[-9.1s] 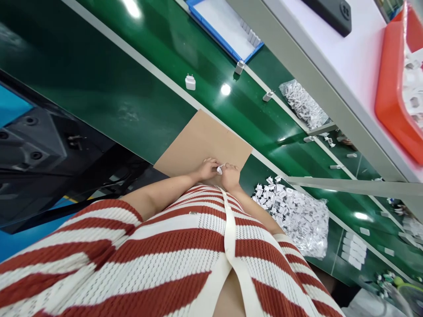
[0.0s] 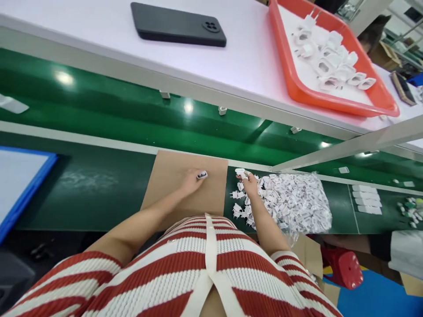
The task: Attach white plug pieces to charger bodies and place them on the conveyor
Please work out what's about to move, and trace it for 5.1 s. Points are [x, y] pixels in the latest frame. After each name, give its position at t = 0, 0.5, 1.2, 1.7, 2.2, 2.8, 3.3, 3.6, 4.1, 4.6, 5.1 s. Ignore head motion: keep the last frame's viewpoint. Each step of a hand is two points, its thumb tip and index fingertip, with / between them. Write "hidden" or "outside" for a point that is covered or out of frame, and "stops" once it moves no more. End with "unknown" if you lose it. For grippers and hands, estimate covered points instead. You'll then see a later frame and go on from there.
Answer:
white charger body: [202, 174] [205, 194] [205, 194] [206, 195] [206, 195] [205, 194] [206, 195] [205, 196] [205, 198] [194, 145] [181, 137]
white plug piece: [241, 173] [219, 193] [206, 194] [207, 197] [206, 197] [204, 197] [206, 195] [204, 196] [206, 198] [195, 145] [182, 136]
left hand: [204, 176]/[206, 172] [208, 199]/[207, 194] [209, 199]/[207, 194] [208, 199]/[207, 194] [208, 199]/[207, 194] [207, 199]/[207, 195] [208, 198]/[208, 194] [207, 199]/[208, 195] [206, 201]/[207, 196] [194, 149]/[194, 145] [192, 147]/[184, 135]
right hand: [242, 177]/[240, 171] [217, 195]/[217, 189] [209, 198]/[206, 199] [209, 200]/[206, 199] [209, 199]/[207, 198] [206, 198]/[204, 196] [208, 197]/[207, 197] [207, 197]/[205, 197] [208, 200]/[205, 195] [241, 196]/[238, 189] [244, 191]/[244, 187]

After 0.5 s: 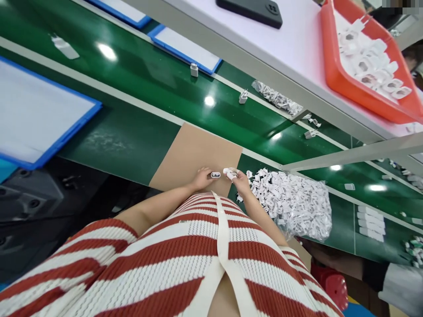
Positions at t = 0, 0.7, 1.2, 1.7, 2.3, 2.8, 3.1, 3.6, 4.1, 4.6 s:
white charger body: [215, 174] [214, 174] [215, 176] [215, 176] [214, 175] [215, 175] [215, 176] [214, 177] [214, 129] [205, 118]
white plug piece: [230, 173] [217, 174] [217, 176] [217, 176] [215, 175] [216, 174] [215, 175] [215, 177] [215, 128] [206, 117]
left hand: [217, 178]/[217, 174] [218, 178]/[217, 174] [217, 179]/[217, 175] [217, 179]/[217, 175] [216, 178]/[216, 176] [217, 178]/[217, 175] [216, 178]/[217, 176] [215, 179]/[216, 176] [215, 130]/[215, 127] [213, 128]/[209, 116]
right hand: [228, 174]/[229, 170] [219, 177]/[216, 178] [218, 179]/[216, 178] [218, 178]/[217, 177] [216, 175]/[215, 174] [218, 175]/[217, 176] [217, 175]/[215, 176] [217, 179]/[216, 174] [248, 184]/[245, 178] [251, 180]/[252, 177]

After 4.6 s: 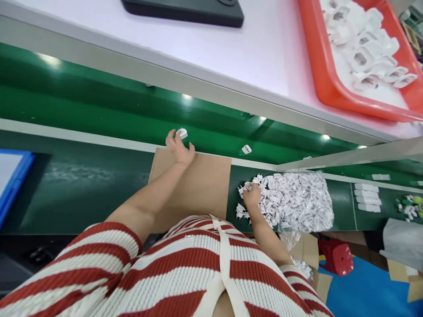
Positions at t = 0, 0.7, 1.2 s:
white charger body: [182, 133] [165, 130] [165, 130]
white plug piece: [182, 132] [163, 127] [163, 127]
white charger body: [247, 149] [234, 159] [204, 195]
white plug piece: [247, 187] [253, 203] [215, 198]
left hand: [193, 145]/[184, 132] [233, 162]/[235, 158] [208, 197]/[207, 191]
right hand: [248, 191]/[248, 187] [250, 201]/[253, 193] [217, 198]/[214, 196]

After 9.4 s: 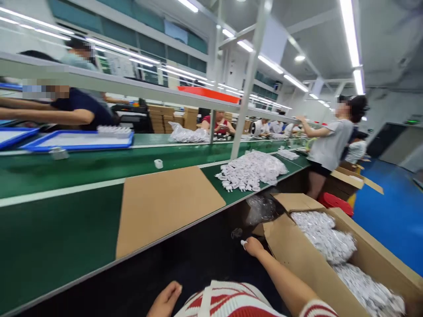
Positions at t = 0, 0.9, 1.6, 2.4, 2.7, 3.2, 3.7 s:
white charger body: [159, 164] [159, 164] [137, 160] [178, 184] [178, 182] [175, 183] [174, 183]
white plug piece: [243, 244] [227, 196] [211, 163] [186, 172] [180, 172] [176, 178] [174, 179]
right hand: [246, 243]/[246, 248] [226, 199]/[222, 199] [213, 171]/[209, 166] [186, 174]/[187, 171] [183, 178]/[182, 175] [183, 182]/[177, 183] [186, 182]/[177, 183]

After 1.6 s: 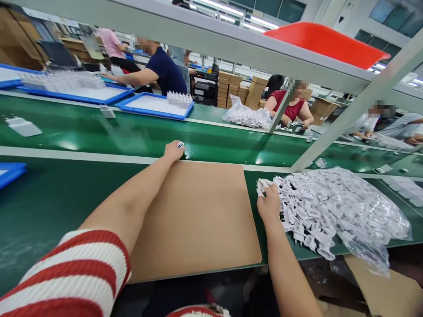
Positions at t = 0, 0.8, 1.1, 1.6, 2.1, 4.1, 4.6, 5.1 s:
white charger body: [180, 145] [209, 200] [211, 199] [211, 200] [213, 197] [204, 149] [186, 145] [186, 145]
white plug piece: [262, 188] [229, 189] [226, 192] [222, 196] [222, 195] [205, 146] [186, 140] [186, 140]
white charger body: hidden hidden hidden [267, 166] [267, 166] [267, 166] [267, 166] [252, 161]
left hand: [187, 150]/[183, 144] [211, 211]/[209, 201] [212, 209]/[208, 202] [213, 208]/[205, 204] [211, 208]/[208, 203] [213, 154]/[210, 151] [231, 153]/[226, 136] [249, 165]/[247, 157]
right hand: [260, 193]/[257, 183] [219, 192]/[224, 185] [213, 199]/[214, 192] [213, 201]/[206, 199] [217, 203]/[205, 199] [236, 203]/[231, 193] [235, 202]/[233, 191] [234, 200]/[231, 189]

